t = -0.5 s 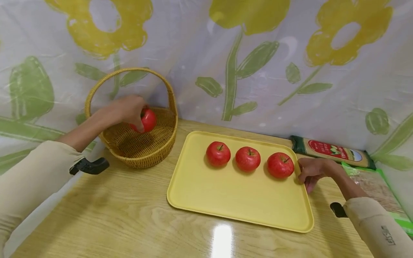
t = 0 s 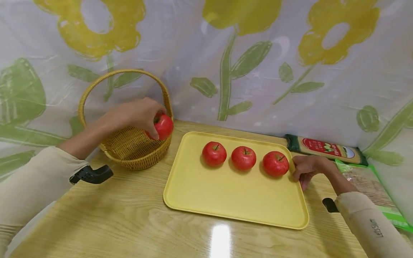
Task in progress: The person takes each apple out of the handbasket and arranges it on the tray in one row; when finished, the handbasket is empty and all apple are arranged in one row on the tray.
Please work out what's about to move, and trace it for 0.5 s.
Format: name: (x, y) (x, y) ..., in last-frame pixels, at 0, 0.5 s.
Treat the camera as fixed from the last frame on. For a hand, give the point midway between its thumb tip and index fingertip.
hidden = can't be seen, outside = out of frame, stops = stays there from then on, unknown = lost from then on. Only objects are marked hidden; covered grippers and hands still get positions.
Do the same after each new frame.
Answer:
red apple: (161, 127) (181, 136)
left hand: (158, 127) (177, 137)

